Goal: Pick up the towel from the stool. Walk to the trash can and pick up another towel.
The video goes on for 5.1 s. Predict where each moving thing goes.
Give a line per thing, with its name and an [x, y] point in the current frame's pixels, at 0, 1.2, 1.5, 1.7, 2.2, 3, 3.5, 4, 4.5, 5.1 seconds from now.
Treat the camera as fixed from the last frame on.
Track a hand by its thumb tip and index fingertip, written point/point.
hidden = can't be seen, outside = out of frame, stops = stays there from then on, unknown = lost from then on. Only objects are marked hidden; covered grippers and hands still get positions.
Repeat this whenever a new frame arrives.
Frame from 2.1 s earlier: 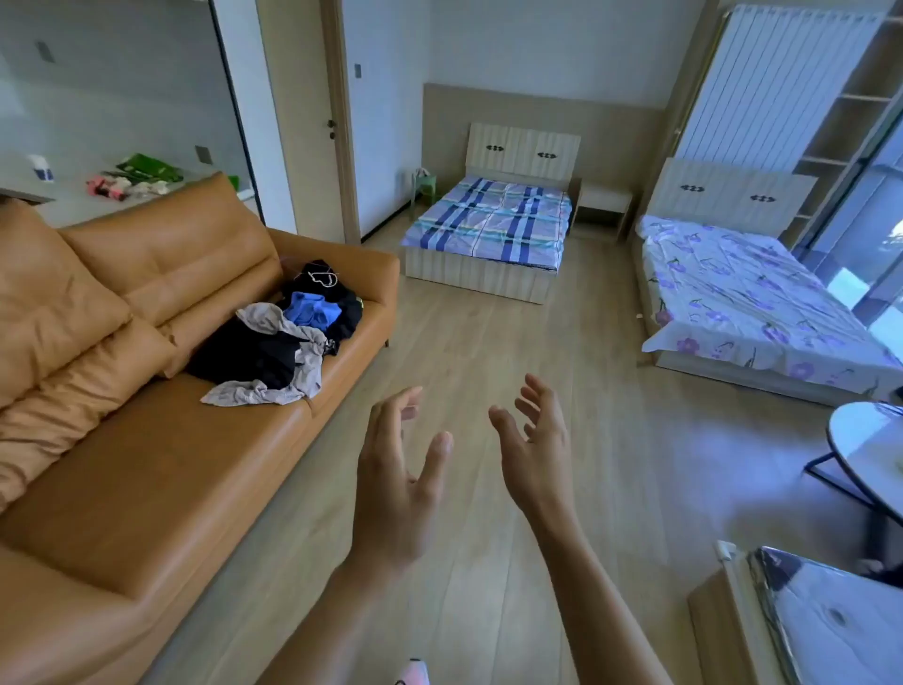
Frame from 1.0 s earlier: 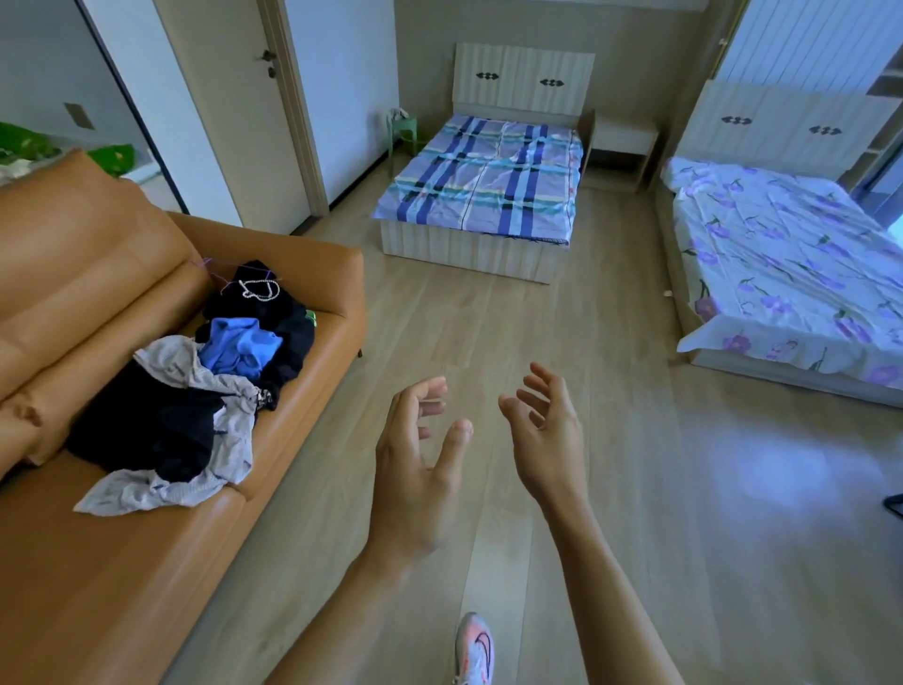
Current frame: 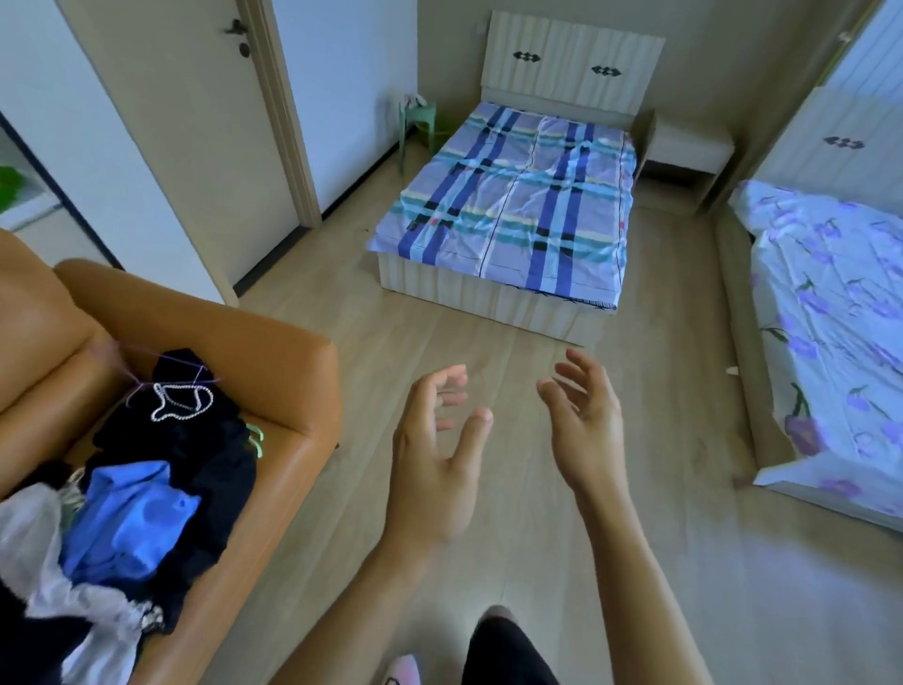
beige towel: [413, 100] [413, 100] [413, 100] [413, 100] [413, 100] [413, 100] [413, 100] [413, 100] [417, 99] [437, 45]
left hand: [483, 409]/[471, 370] [344, 75]/[336, 69] [313, 55]/[308, 50] [297, 34]/[293, 37] [291, 5]/[291, 7] outside [394, 1]/[395, 3] [411, 60]/[410, 70] [411, 96]/[408, 101] [434, 38]/[433, 37]
right hand: [545, 379]/[565, 348] [376, 92]/[379, 83] [341, 78]/[345, 71] [325, 61]/[330, 55] [318, 36]/[325, 33] [379, 13]/[389, 14] [407, 9]/[416, 12] [422, 34]/[429, 39] [426, 56]/[432, 61] [442, 26]/[450, 29]

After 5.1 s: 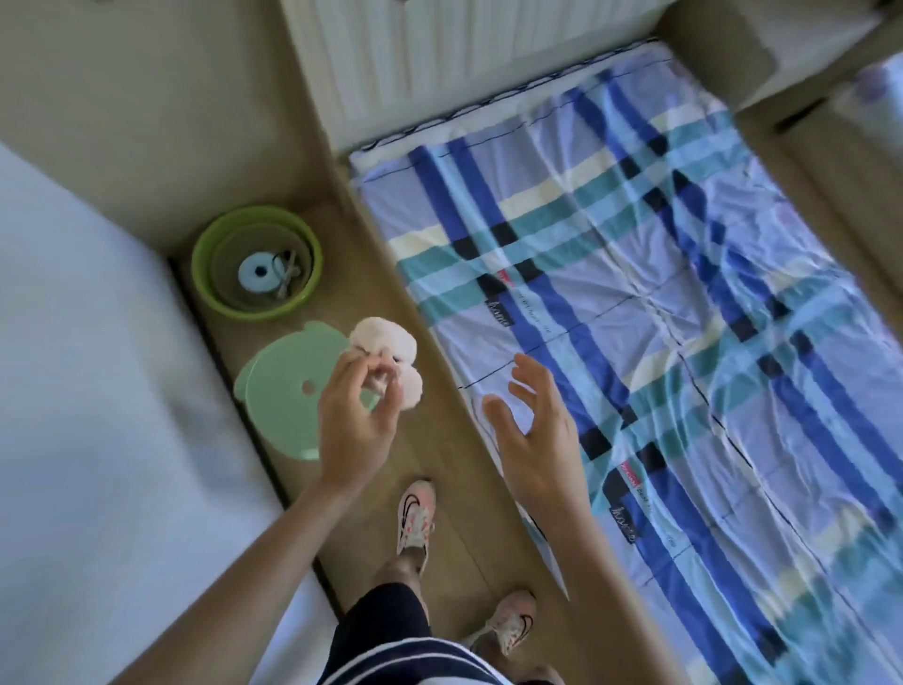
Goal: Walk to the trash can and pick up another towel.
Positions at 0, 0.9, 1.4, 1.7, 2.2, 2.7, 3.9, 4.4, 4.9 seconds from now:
beige towel: [387, 356] outside outside outside hidden hidden outside outside outside
left hand: [390, 377]/[387, 376] outside outside unknown
right hand: [492, 393]/[514, 354] outside outside unknown

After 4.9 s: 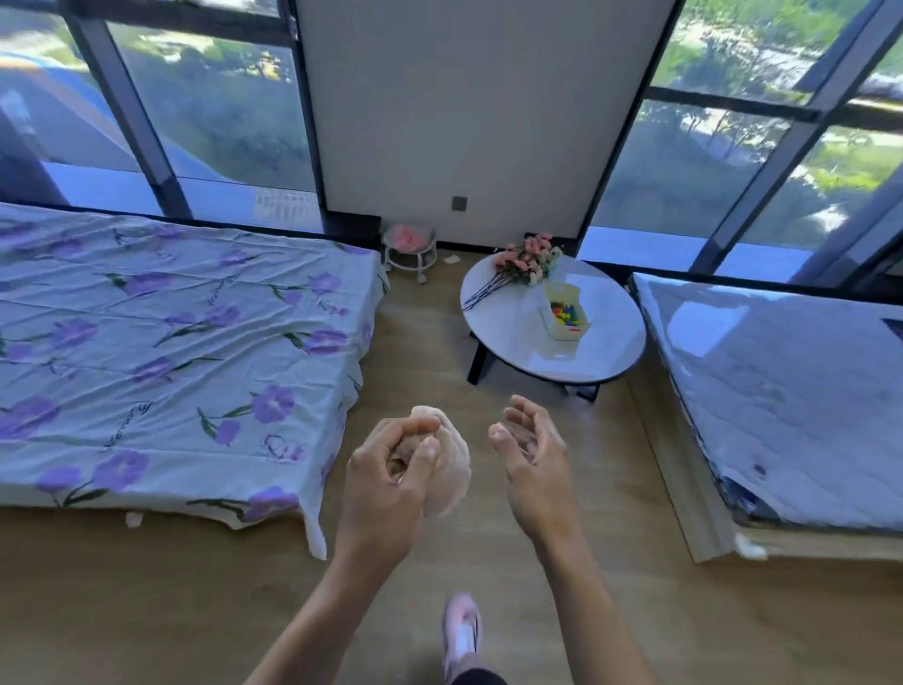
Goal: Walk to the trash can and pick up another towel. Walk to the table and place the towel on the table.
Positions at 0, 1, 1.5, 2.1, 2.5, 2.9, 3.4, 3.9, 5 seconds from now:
beige towel: [443, 463] [408, 149] [387, 119] [380, 157] [381, 187] [378, 196] [367, 153] [325, 86] [320, 146]
pink towel: [408, 239] [408, 239] [408, 239] [408, 239] [409, 237] [410, 238] [382, 180] [334, 114] [317, 161]
left hand: [429, 441]/[442, 424] [400, 136]/[405, 134] [382, 114]/[387, 111] [379, 159]/[383, 161] [380, 189]/[383, 191] [379, 197]/[381, 198] [374, 152]/[372, 155] [339, 90]/[331, 88] [323, 154]/[315, 138]
right hand: [493, 428]/[507, 396] [427, 153]/[432, 149] [403, 121]/[408, 122] [401, 189]/[402, 191] [399, 235]/[400, 238] [401, 236]/[404, 239] [384, 161]/[382, 155] [338, 94]/[332, 92] [277, 161]/[248, 152]

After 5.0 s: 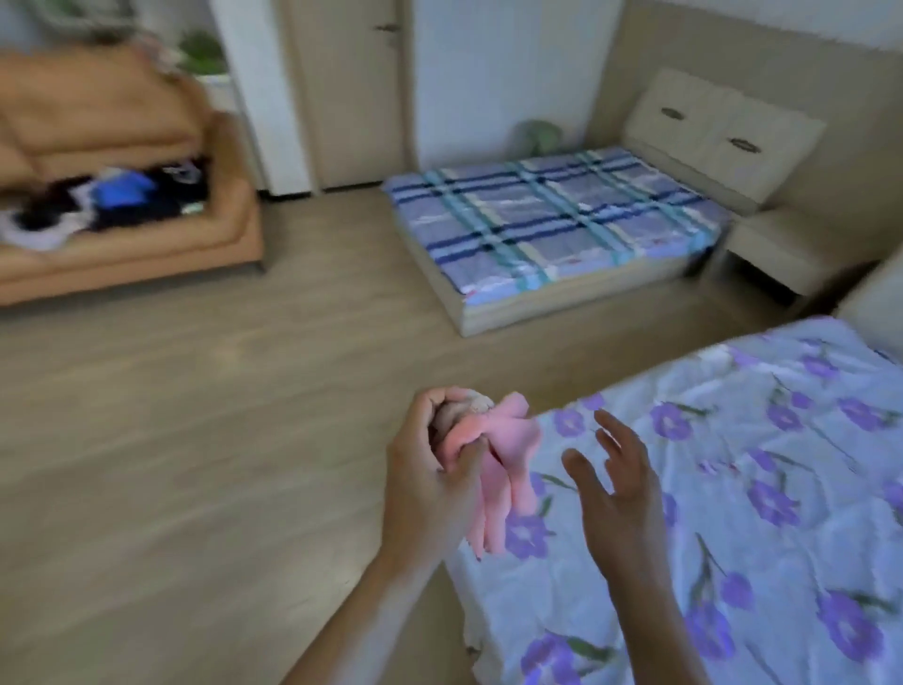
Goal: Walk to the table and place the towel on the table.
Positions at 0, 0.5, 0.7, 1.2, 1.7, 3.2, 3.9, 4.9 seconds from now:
beige towel: [460, 411] [101, 219] outside outside outside outside hidden hidden
pink towel: [497, 466] [231, 348] [151, 318] outside outside outside outside outside
left hand: [467, 436]/[469, 405] [183, 322]/[163, 301] [95, 290]/[68, 275] outside outside outside outside unknown
right hand: [568, 453]/[591, 413] [285, 310]/[287, 273] [192, 271]/[190, 242] outside outside outside outside unknown

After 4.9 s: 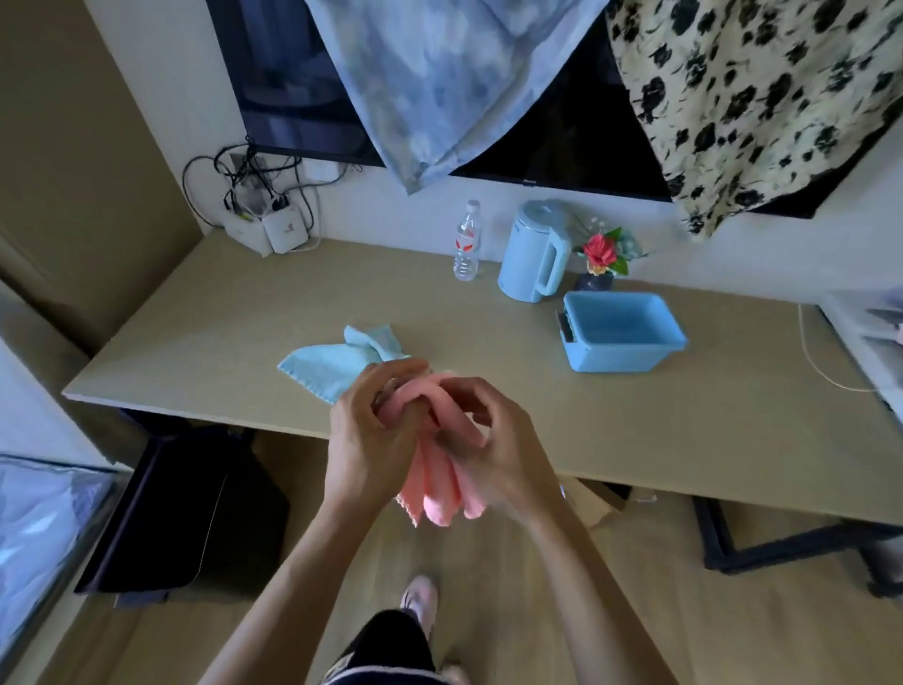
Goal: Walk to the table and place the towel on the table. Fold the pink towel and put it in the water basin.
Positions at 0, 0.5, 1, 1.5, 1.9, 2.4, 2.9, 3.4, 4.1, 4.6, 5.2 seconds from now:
beige towel: [402, 384] [388, 293] [381, 335] [364, 334] stops
pink towel: [437, 452] [427, 328] [464, 303] [491, 297] [497, 299] [512, 268] [478, 298] [481, 295] [480, 343] [480, 385] [480, 387]
left hand: [411, 405]/[425, 367] [399, 287]/[390, 274] [414, 370]/[410, 340] [433, 325]/[431, 302] [490, 261]/[492, 266] [513, 256]/[496, 257] [509, 242]/[475, 246] [451, 253]/[442, 261] [424, 366]/[420, 366] [434, 373]/[429, 377] [431, 354]/[426, 357]
right hand: [430, 425]/[431, 394] [457, 314]/[456, 310] [480, 290]/[483, 290] [512, 279]/[510, 285] [522, 273]/[518, 265] [498, 271]/[518, 254] [523, 296]/[525, 290] [549, 279]/[547, 280] [541, 385]/[531, 382] [537, 390]/[538, 391] [537, 370]/[537, 373]

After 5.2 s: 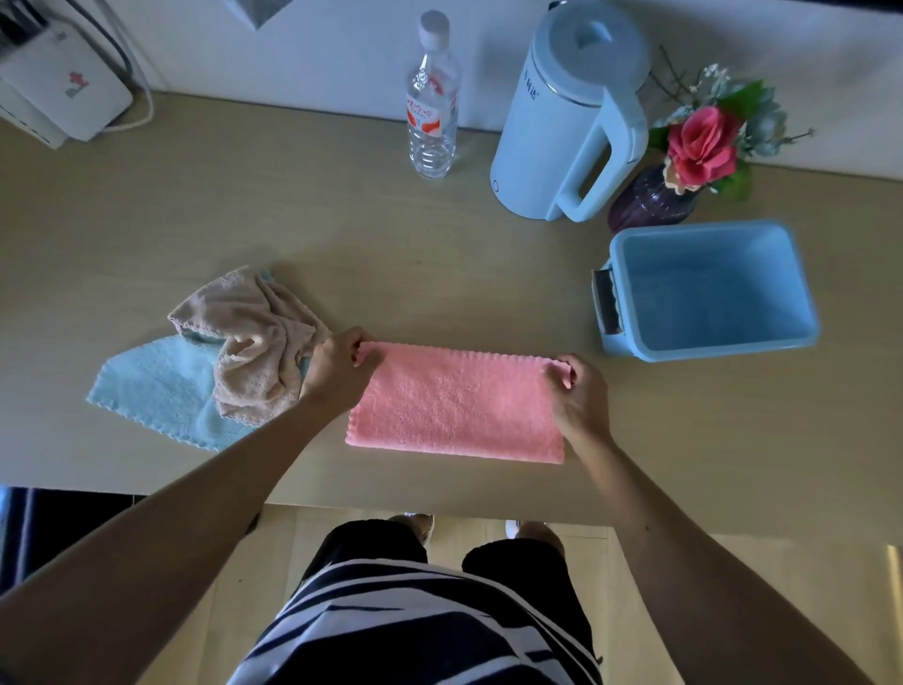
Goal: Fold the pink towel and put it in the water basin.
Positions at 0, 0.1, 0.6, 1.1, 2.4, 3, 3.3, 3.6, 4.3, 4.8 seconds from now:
pink towel: [457, 403] [457, 404] [460, 402] [457, 391] [451, 405] [450, 405] [450, 405] [456, 407] [461, 396] [741, 275]
left hand: [375, 350]/[368, 355] [374, 350]/[368, 335] [432, 440]/[409, 385] [425, 370]/[452, 335] [422, 400]/[416, 393] [424, 404]/[421, 368] [439, 431]/[427, 375] [444, 416]/[435, 366] [464, 401]/[456, 382] [760, 272]/[707, 220]
right hand: [548, 365]/[548, 367] [553, 368]/[564, 359] [488, 448]/[515, 396] [469, 484]/[470, 440] [489, 378]/[500, 404] [471, 385]/[499, 355] [448, 421]/[480, 374] [465, 416]/[505, 374] [522, 396]/[559, 343] [789, 288]/[813, 215]

